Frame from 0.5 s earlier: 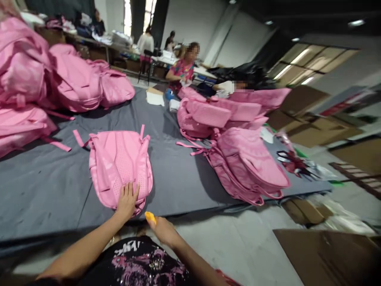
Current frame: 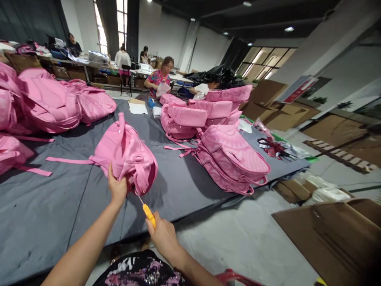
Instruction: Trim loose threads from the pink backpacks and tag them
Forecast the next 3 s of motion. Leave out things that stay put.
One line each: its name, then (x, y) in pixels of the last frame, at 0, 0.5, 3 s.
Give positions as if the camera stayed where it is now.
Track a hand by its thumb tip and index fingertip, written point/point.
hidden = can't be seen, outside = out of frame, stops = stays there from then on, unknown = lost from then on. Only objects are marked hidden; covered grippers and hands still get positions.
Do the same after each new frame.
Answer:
pink backpack: (126, 157) (92, 203) (147, 184)
yellow-handled thread trimming tool: (148, 214) (159, 254) hidden
left hand: (169, 175)/(156, 162) (172, 234)/(171, 220) (189, 165)/(187, 170)
right hand: (190, 218)/(193, 219) (202, 233)/(202, 235) unknown

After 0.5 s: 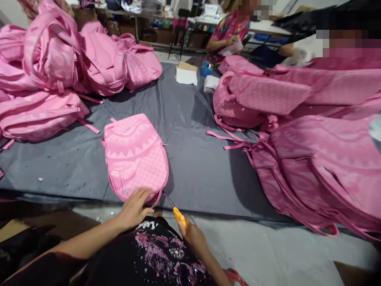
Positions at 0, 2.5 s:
pink backpack: (136, 159) (178, 159)
left hand: (192, 208)/(193, 195) (224, 151)/(220, 156)

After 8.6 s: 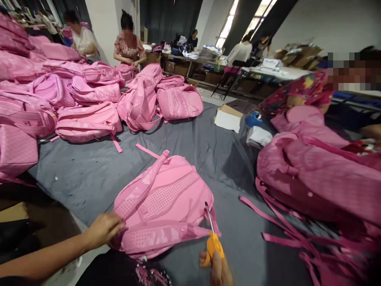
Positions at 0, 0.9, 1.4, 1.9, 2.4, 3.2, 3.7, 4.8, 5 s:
pink backpack: hidden hidden (160, 215) (171, 210) (176, 189) (180, 179) (179, 180) (183, 178) (181, 177)
yellow-handled thread trimming tool: hidden (168, 233) (210, 237) (220, 285) (213, 268) (170, 226) (170, 232) (163, 269) (147, 248)

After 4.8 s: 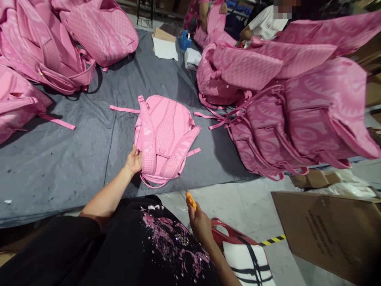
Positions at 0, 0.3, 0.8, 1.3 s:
pink backpack: (164, 138) (163, 138) (158, 139) (174, 113)
yellow-handled thread trimming tool: (190, 200) (171, 201) (173, 195) (182, 164)
left hand: (176, 143)/(190, 144) (180, 142)/(192, 146) (200, 178)/(210, 166) (216, 133)/(208, 114)
right hand: (232, 204)/(231, 204) (216, 209)/(217, 209) (210, 203)/(210, 204) (217, 180)/(214, 178)

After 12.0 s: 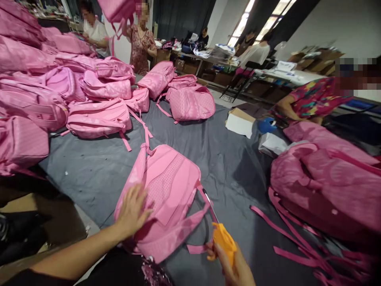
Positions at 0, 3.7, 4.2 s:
pink backpack: (160, 203) (157, 200) (149, 228)
yellow-handled thread trimming tool: hidden (169, 251) outside
left hand: (192, 207)/(187, 192) (174, 205)/(189, 211) (165, 220)/(184, 224)

